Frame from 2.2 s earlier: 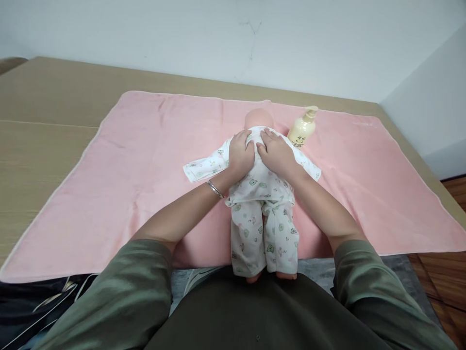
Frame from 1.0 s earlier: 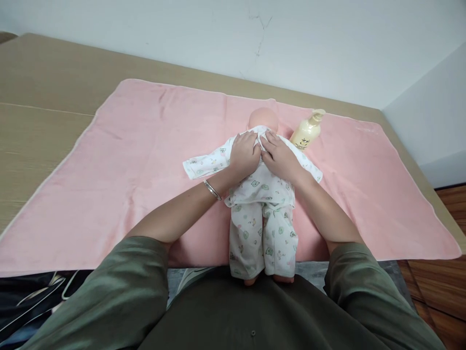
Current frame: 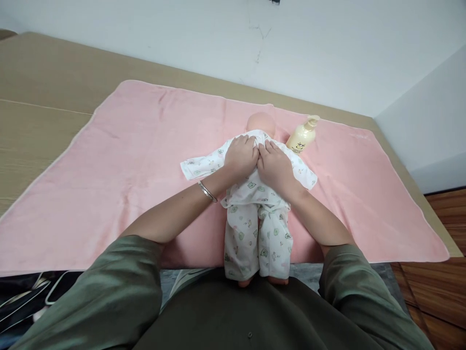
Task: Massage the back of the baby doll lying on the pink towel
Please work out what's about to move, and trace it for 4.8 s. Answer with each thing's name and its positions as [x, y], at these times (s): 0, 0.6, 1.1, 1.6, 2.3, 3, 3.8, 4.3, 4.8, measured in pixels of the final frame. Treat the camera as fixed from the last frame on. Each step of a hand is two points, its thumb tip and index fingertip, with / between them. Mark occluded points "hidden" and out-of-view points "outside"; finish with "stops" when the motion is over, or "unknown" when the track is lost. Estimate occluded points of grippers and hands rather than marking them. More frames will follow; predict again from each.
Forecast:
left hand: [254, 147]/[256, 144] [256, 152]/[254, 142] [257, 150]/[255, 143] [256, 150]/[253, 143] [257, 151]/[255, 142] [259, 153]/[257, 142] [261, 156]/[256, 146] [256, 149]/[254, 144] [255, 150]/[255, 141]
right hand: [260, 154]/[258, 144] [264, 153]/[260, 149] [265, 154]/[262, 145] [262, 157]/[260, 146] [264, 149]/[260, 146] [266, 151]/[262, 151] [268, 151]/[268, 158] stops

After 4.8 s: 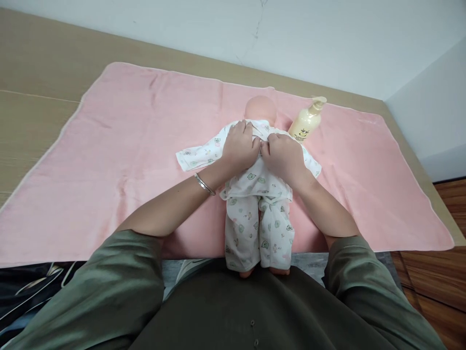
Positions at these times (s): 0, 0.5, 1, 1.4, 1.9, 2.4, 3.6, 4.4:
left hand: [255, 138]/[255, 129] [257, 137]/[255, 126] [256, 138]/[257, 126] [256, 140]/[255, 130] [257, 139]/[256, 139] [257, 139]/[255, 137] [258, 141]/[255, 129] [255, 141]/[254, 133]
right hand: [265, 142]/[268, 148] [263, 137]/[265, 128] [264, 137]/[263, 131] [264, 141]/[263, 132] [263, 139]/[265, 125] [263, 139]/[268, 125] [264, 139]/[267, 125] [262, 143]/[266, 131]

